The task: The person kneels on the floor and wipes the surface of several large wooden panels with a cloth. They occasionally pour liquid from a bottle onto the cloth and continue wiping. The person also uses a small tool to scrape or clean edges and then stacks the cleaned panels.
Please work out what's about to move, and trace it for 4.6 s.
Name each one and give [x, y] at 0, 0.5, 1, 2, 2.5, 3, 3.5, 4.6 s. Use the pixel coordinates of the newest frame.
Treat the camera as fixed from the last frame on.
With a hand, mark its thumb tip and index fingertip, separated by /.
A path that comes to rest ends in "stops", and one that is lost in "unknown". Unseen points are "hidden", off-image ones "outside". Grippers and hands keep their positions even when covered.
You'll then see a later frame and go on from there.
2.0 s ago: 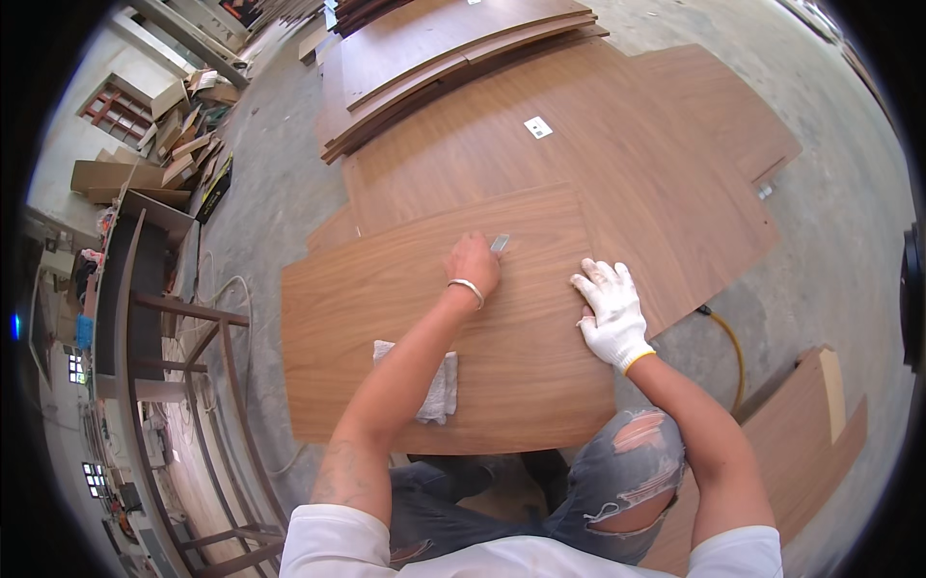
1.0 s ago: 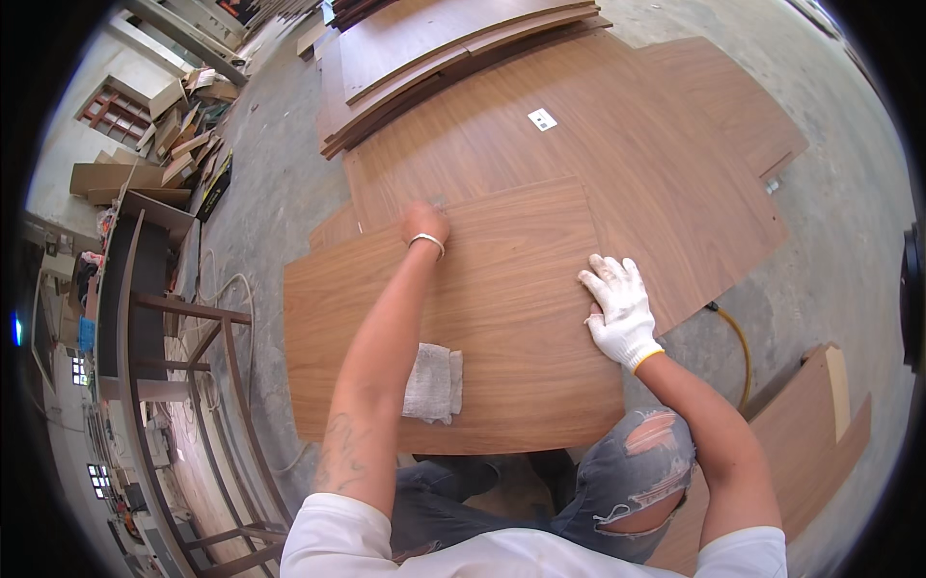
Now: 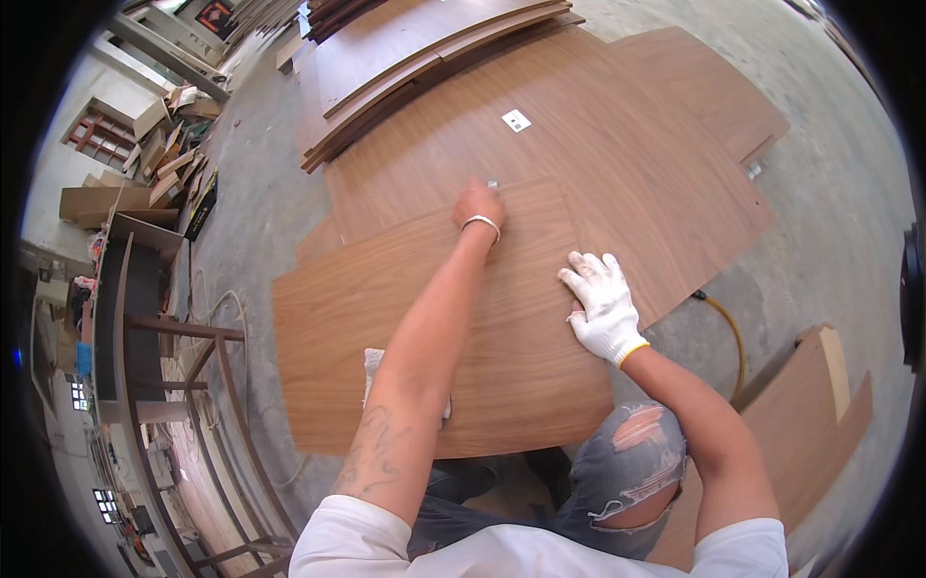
small metal scraper blade: [492, 186] [539, 170] [512, 180] [499, 188] [533, 174] [536, 171] [564, 180] [451, 240]
left hand: [492, 190]/[485, 193] [534, 176]/[528, 174] [514, 187]/[506, 187] [499, 189]/[489, 194] [529, 178]/[519, 180] [532, 172]/[523, 173] [560, 181]/[551, 180] [449, 229]/[450, 232]

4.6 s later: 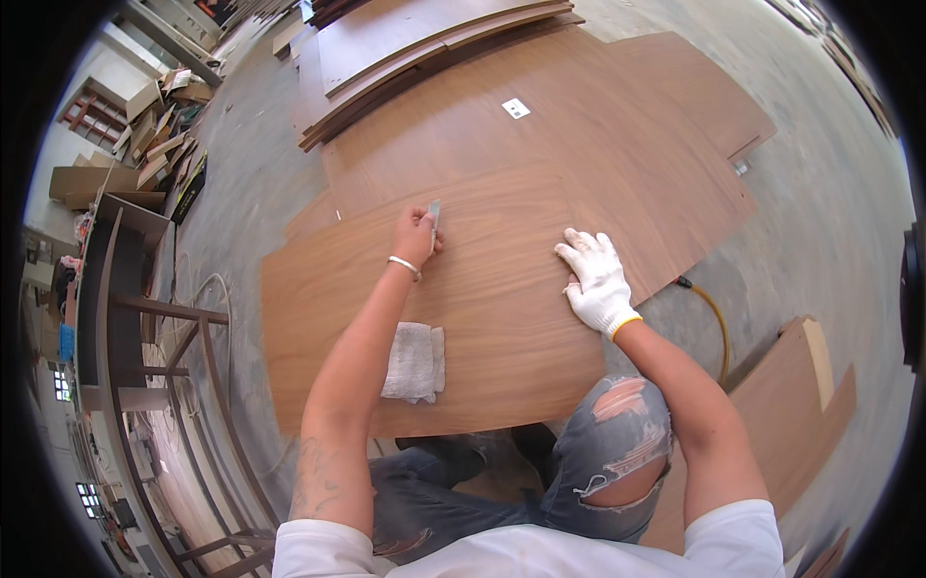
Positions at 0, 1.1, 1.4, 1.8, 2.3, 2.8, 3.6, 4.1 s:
small metal scraper blade: [433, 223] [405, 272] [409, 265] [401, 265] [431, 257] [569, 311] [626, 362] [648, 344]
left hand: [431, 212]/[432, 215] [411, 252]/[414, 257] [420, 246]/[422, 249] [414, 244]/[418, 248] [447, 253]/[451, 247] [541, 311]/[541, 310] [481, 373]/[484, 364] [456, 393]/[450, 382]
right hand: [572, 281]/[563, 248] [552, 175]/[570, 156] [542, 173]/[543, 151] [594, 279]/[582, 241] [645, 370]/[663, 339] [564, 329]/[559, 300] [639, 357]/[625, 358] [653, 349]/[650, 345]

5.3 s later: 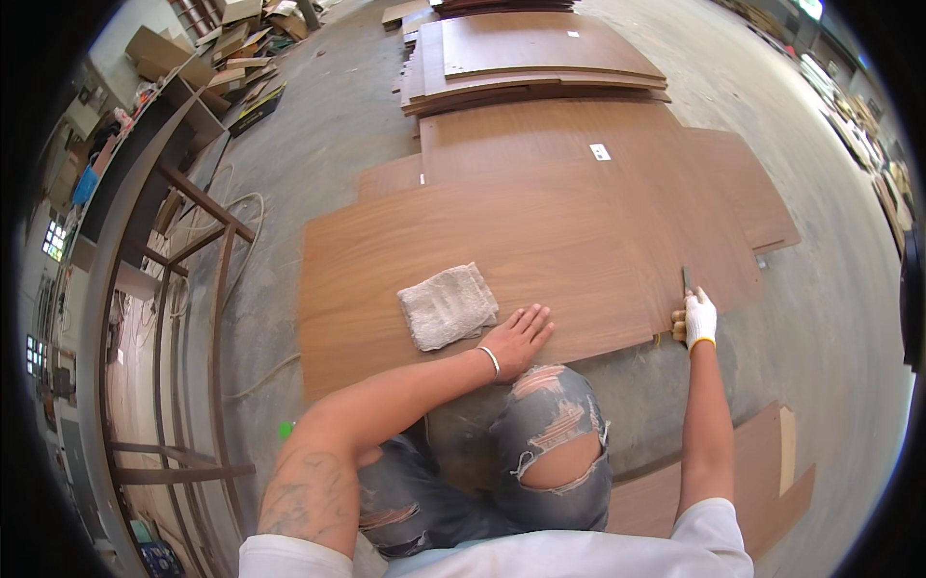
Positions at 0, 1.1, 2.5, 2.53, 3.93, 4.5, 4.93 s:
folded gray-white cloth: [449, 306] [477, 272] [454, 281] [453, 283] [454, 281] [449, 283] [457, 280]
rectangular wood veneer panel: [485, 270] [513, 260] [497, 255] stops
left hand: [531, 354]/[549, 322] [345, 307]/[337, 314] [451, 400]/[413, 413] [453, 407]/[418, 417] [541, 496]/[537, 441] [579, 516]/[574, 491] [542, 549]/[529, 535]
right hand: [688, 292]/[696, 285] [449, 309]/[432, 284] [463, 294]/[464, 282] stops

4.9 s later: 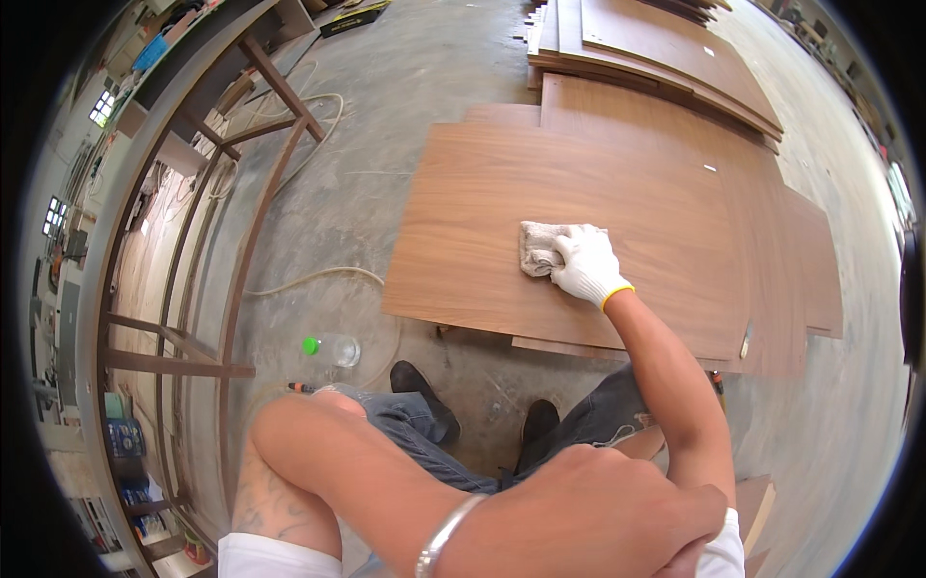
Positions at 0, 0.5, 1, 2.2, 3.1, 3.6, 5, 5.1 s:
folded gray-white cloth: [553, 247] [544, 245] [540, 240] [479, 243] [458, 244] [468, 241] [641, 160] [601, 140]
clear plastic bottle with green cap: [334, 348] [334, 348] [334, 348] [334, 348] [344, 252] [376, 255] [328, 329] [325, 328]
left hand: [671, 561]/[661, 547] [525, 334]/[512, 337] [351, 325]/[346, 321] [340, 371]/[314, 371] [343, 267]/[347, 240] [366, 253]/[378, 237] [350, 360]/[333, 356] [357, 373]/[349, 371]
right hand: [558, 265]/[561, 253] [548, 262]/[552, 249] [550, 254]/[551, 239] [531, 226]/[508, 212] [479, 220]/[461, 221] [494, 214]/[469, 217] [639, 155]/[651, 158] [608, 145]/[627, 141]

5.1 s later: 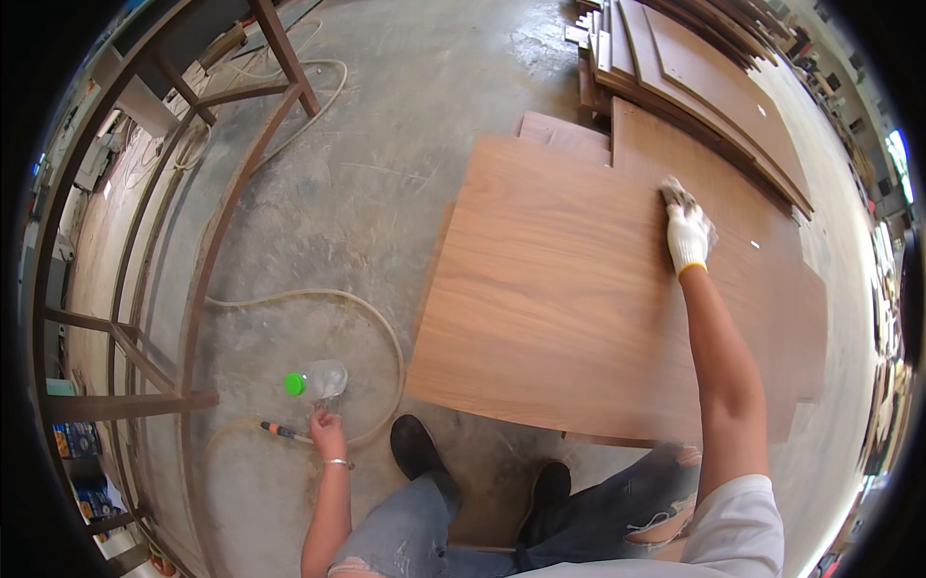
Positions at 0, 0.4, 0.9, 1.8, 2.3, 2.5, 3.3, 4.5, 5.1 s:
folded gray-white cloth: [676, 199] [499, 135] [442, 303] [462, 246] [489, 294] [432, 367] [453, 252] [524, 389] [672, 426]
rectangular wood veneer panel: [590, 292] [590, 292] [608, 300] [607, 307] [618, 300] [608, 303] [615, 296] [641, 312] [640, 310]
left hand: [349, 408]/[339, 403] [419, 399]/[428, 380] [435, 403]/[439, 387] [428, 419]/[437, 393] [442, 421]/[453, 377] [427, 418]/[439, 386] [444, 427]/[450, 375] [414, 369]/[421, 364] [412, 368]/[407, 357]
right hand: [685, 211]/[700, 207] [490, 144]/[504, 127] [457, 311]/[430, 305] [468, 286]/[440, 263] [504, 346]/[474, 308] [458, 410]/[423, 390] [461, 285]/[438, 265] [510, 444]/[502, 424] [649, 453]/[654, 432]

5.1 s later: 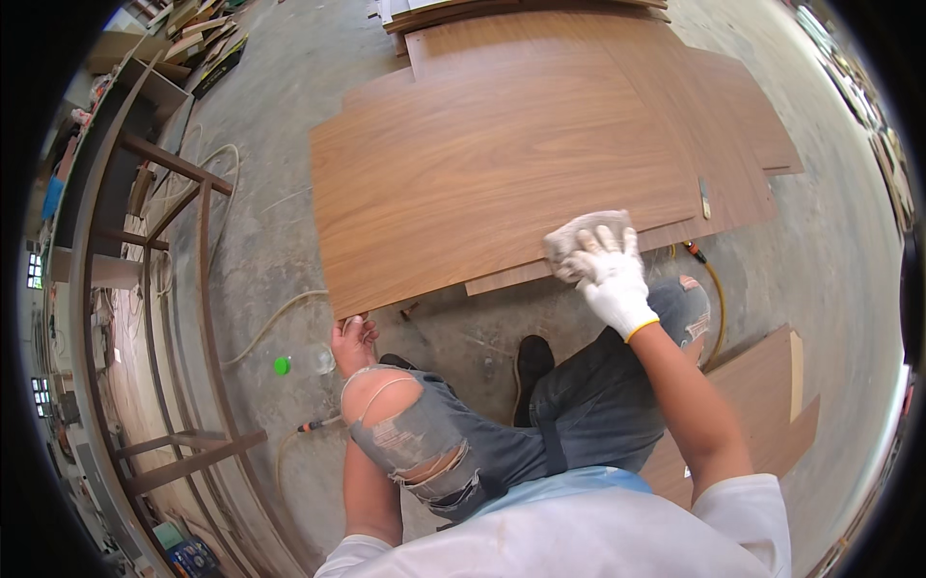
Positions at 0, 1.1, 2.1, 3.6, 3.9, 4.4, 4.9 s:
folded gray-white cloth: [584, 243] [586, 239] [447, 283] [441, 270] [373, 281] [634, 226] [535, 270]
clear plastic bottle with green cap: [308, 360] [308, 360] [308, 360] [308, 360] [309, 361] [291, 333] [430, 272]
left hand: [352, 317]/[347, 312] [385, 336]/[378, 288] [385, 350]/[383, 309] [323, 369]/[298, 376] [322, 363]/[301, 365] [303, 332]/[286, 332] [379, 297]/[387, 252]
right hand: [578, 279]/[570, 257] [549, 275]/[555, 238] [449, 323]/[434, 292] [428, 314]/[415, 273] [377, 329]/[358, 300] [616, 250]/[631, 234] [580, 265]/[551, 248]

